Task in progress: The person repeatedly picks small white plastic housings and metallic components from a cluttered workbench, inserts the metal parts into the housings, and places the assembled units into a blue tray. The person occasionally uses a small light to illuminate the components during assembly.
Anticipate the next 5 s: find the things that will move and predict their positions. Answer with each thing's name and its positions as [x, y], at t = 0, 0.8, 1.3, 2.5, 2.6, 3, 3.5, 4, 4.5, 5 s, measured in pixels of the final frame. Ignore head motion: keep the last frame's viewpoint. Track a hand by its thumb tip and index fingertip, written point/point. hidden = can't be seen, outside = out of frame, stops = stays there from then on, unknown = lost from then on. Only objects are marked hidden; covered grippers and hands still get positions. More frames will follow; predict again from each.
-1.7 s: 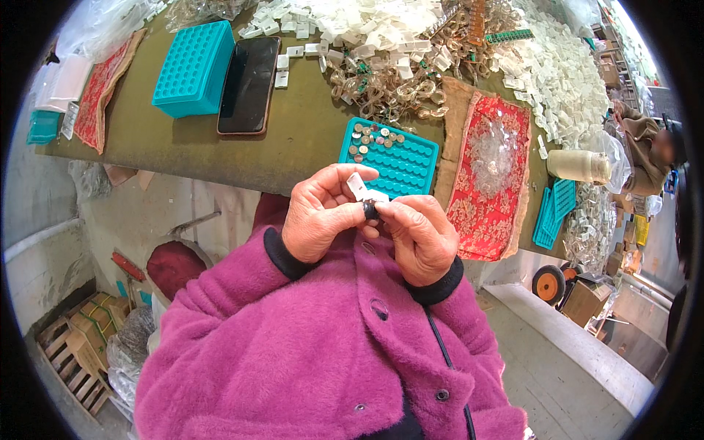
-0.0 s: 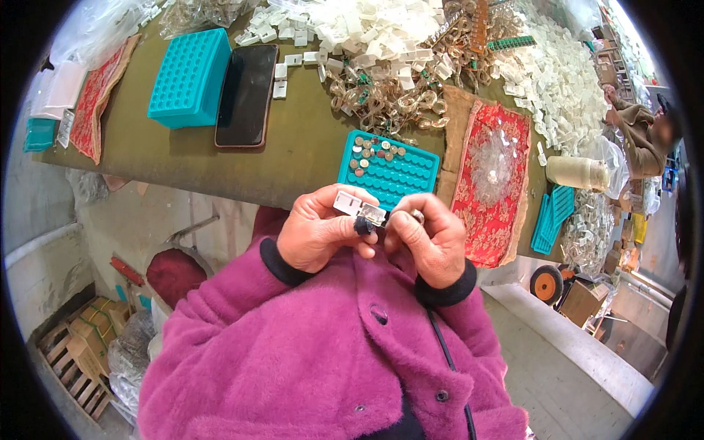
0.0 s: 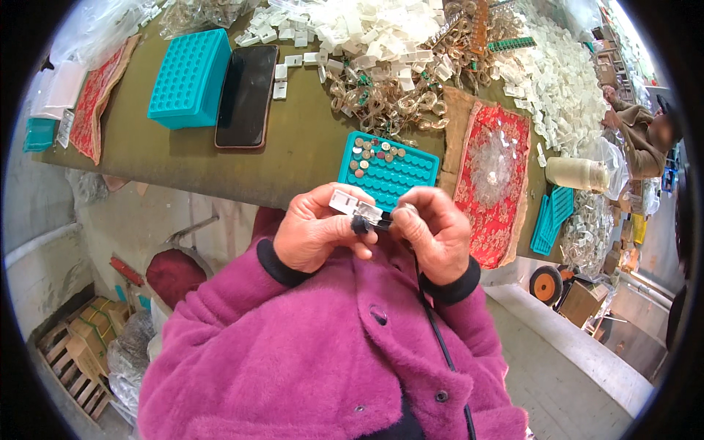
white hinged plastic battery housing: [355, 207] [338, 199] [360, 198] [368, 214] [367, 214] [367, 212] [356, 206] [356, 205] [368, 229] [368, 232]
coiled wire LED string: [406, 213] [368, 216] hidden hidden hidden hidden [363, 249] hidden hidden hidden
silver button cell battery: hidden hidden [392, 203] [370, 228] [369, 226] hidden hidden hidden hidden hidden
silver button cell battery: hidden hidden hidden [382, 193] [382, 193] [382, 193] [382, 193] [371, 225] hidden hidden
left hand: [354, 220]/[365, 200] [334, 215]/[350, 198] [362, 223]/[369, 193] [360, 236]/[376, 215] [362, 238]/[376, 216] [359, 234]/[376, 216] [349, 218]/[364, 212] [354, 226]/[366, 204] [361, 251]/[371, 232] [366, 246]/[377, 231]
right hand: [398, 212]/[401, 204] [394, 170]/[396, 164] [398, 206]/[394, 199] [382, 245]/[379, 230] [381, 242]/[378, 226] [383, 238]/[376, 226] [392, 199]/[390, 188] [380, 229]/[377, 230] [375, 243]/[377, 254] [391, 241]/[384, 231]

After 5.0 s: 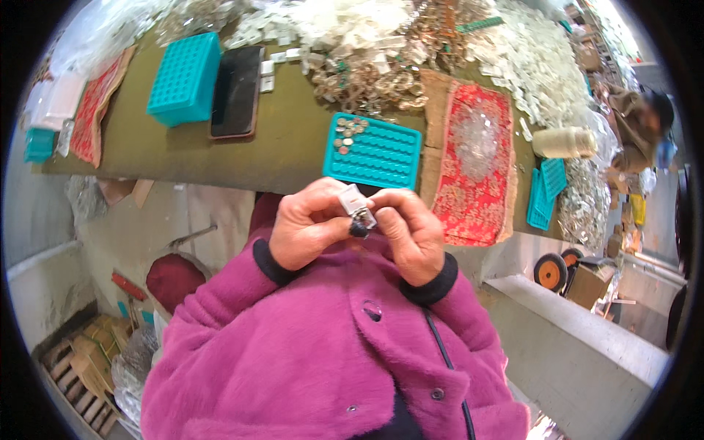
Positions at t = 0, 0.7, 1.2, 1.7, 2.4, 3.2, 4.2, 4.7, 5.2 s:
white hinged plastic battery housing: [356, 206] [359, 216] [370, 227] [371, 226] [357, 206] [361, 213] [356, 215] [363, 210] [363, 196]
coiled wire LED string: hidden [383, 258] [407, 228] [405, 229] [364, 223] [340, 235] [333, 233] [339, 230] [333, 219]
left hand: [355, 220]/[365, 204] [351, 226]/[363, 205] [360, 230]/[370, 212] [361, 230]/[380, 213] [353, 214]/[354, 196] [344, 217]/[355, 201] [346, 212]/[355, 201] [353, 206]/[362, 198] [352, 193]/[363, 180]
right hand: [380, 211]/[372, 203] [371, 223]/[368, 234] [376, 226]/[375, 234] [375, 233]/[378, 239] [475, 185]/[478, 180] [376, 215]/[384, 207] [367, 215]/[371, 210] [373, 209]/[375, 203] [373, 195]/[377, 188]

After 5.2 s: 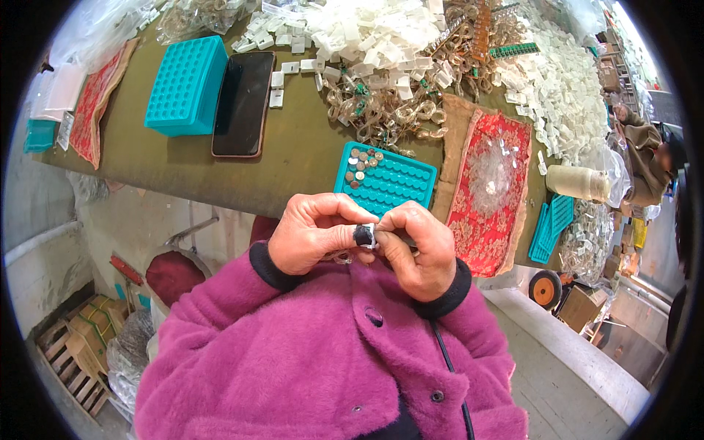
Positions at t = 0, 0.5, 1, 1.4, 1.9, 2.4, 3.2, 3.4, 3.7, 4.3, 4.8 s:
white hinged plastic battery housing: [371, 235] [336, 138] hidden hidden hidden hidden hidden hidden hidden hidden hidden
coiled wire LED string: [339, 257] [326, 189] hidden hidden hidden hidden hidden hidden hidden hidden hidden
white hinged plastic battery housing: [276, 89] [276, 89] [276, 89] [276, 89] [276, 89] [276, 89] [276, 89] [276, 89] [276, 89] [276, 89] [286, 135]
coiled wire LED string: hidden hidden [434, 150] [460, 180] [466, 231] [458, 245] [424, 253] [420, 259] [413, 256] [391, 250] [381, 261]
left hand: [360, 232]/[372, 218] [327, 142]/[338, 120] [357, 107]/[377, 84] [400, 184]/[424, 148] [428, 219]/[452, 203] [413, 250]/[433, 229] [379, 248]/[392, 240] [373, 256]/[389, 245] [363, 249]/[374, 243] [338, 183]/[349, 153] [296, 120]/[309, 106]
right hand: [381, 234]/[386, 229] [403, 146]/[409, 148] [450, 142]/[445, 145] [472, 179]/[471, 178] [483, 237]/[485, 233] [442, 246]/[451, 237] [398, 252]/[402, 246] [394, 257]/[399, 250] [398, 256]/[402, 252] [383, 256]/[387, 245] [378, 267]/[381, 257]

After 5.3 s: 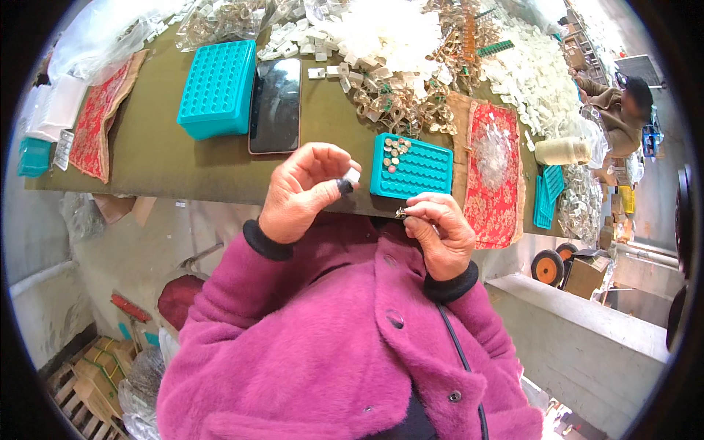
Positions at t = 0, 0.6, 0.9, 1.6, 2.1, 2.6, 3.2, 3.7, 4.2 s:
white hinged plastic battery housing: [350, 178] [347, 191] [348, 188] [343, 185] [352, 203] [363, 196] [355, 187] [367, 194] [396, 200]
coiled wire LED string: [409, 216] hidden hidden hidden [392, 209] [410, 206] [379, 199] [388, 208] hidden
left hand: [347, 183]/[347, 160] [358, 206]/[366, 181] [355, 205]/[361, 182] [349, 204]/[355, 182] [349, 211]/[359, 188] [363, 205]/[369, 190] [360, 200]/[366, 187] [364, 214]/[373, 194] [393, 225]/[398, 202]
right hand: [409, 220]/[409, 212] [372, 201]/[373, 182] [369, 201]/[368, 183] [371, 203]/[365, 187] [373, 209]/[378, 200] [390, 209]/[389, 213] [391, 177]/[394, 160] [394, 178]/[403, 171] [409, 219]/[412, 206]

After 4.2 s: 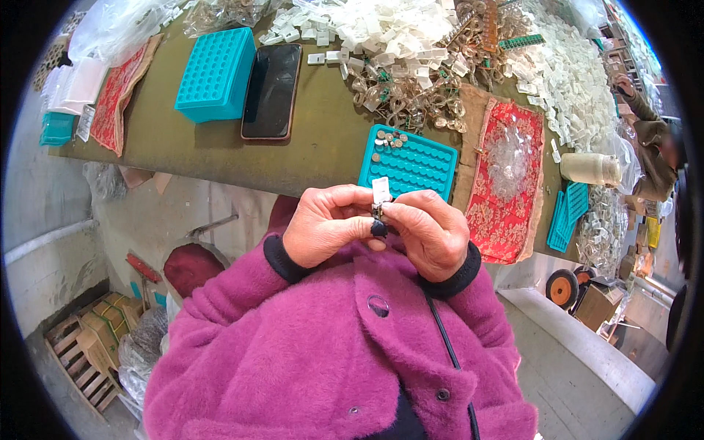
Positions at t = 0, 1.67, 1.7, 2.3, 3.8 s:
white hinged plastic battery housing: [381, 198] [366, 189] [369, 191] [390, 196] [405, 216]
left hand: [375, 224]/[387, 200] [360, 213]/[371, 189] [361, 215]/[371, 189] [382, 209]/[396, 200] [404, 236]/[414, 209]
right hand: [394, 220]/[394, 207] [382, 209]/[375, 199] [383, 210]/[375, 200] [414, 222]/[412, 221] [413, 230]/[400, 232]

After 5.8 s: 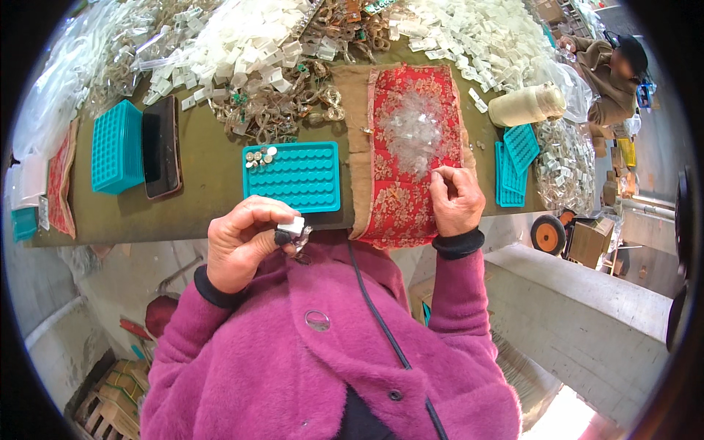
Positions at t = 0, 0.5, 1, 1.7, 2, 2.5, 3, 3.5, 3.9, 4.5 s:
white hinged plastic battery housing: [292, 225] [284, 230] [293, 234] [282, 233] [283, 238] [286, 237] [287, 241] [191, 99] hidden hidden
coiled wire LED string: [301, 247] [295, 258] [296, 270] [261, 255] [260, 258] [267, 260] [269, 266] [201, 154] hidden hidden
coiled wire LED string: hidden hidden hidden hidden hidden hidden hidden hidden [362, 144] [344, 158]
left hand: [285, 233]/[289, 220] [279, 239]/[271, 216] [283, 238]/[277, 216] [270, 236]/[276, 218] [275, 241]/[283, 227] [275, 238]/[288, 229] [275, 240]/[286, 230] [179, 110]/[189, 89] [292, 151]/[312, 131] [318, 166]/[325, 148]
right hand: [436, 177]/[438, 173] [429, 186]/[431, 185] [360, 200]/[359, 186] [299, 234]/[298, 225] [301, 237]/[298, 233] [299, 240]/[294, 232] [299, 241]/[299, 239] [372, 140]/[367, 122] [367, 153]/[375, 128] [333, 176]/[336, 138]

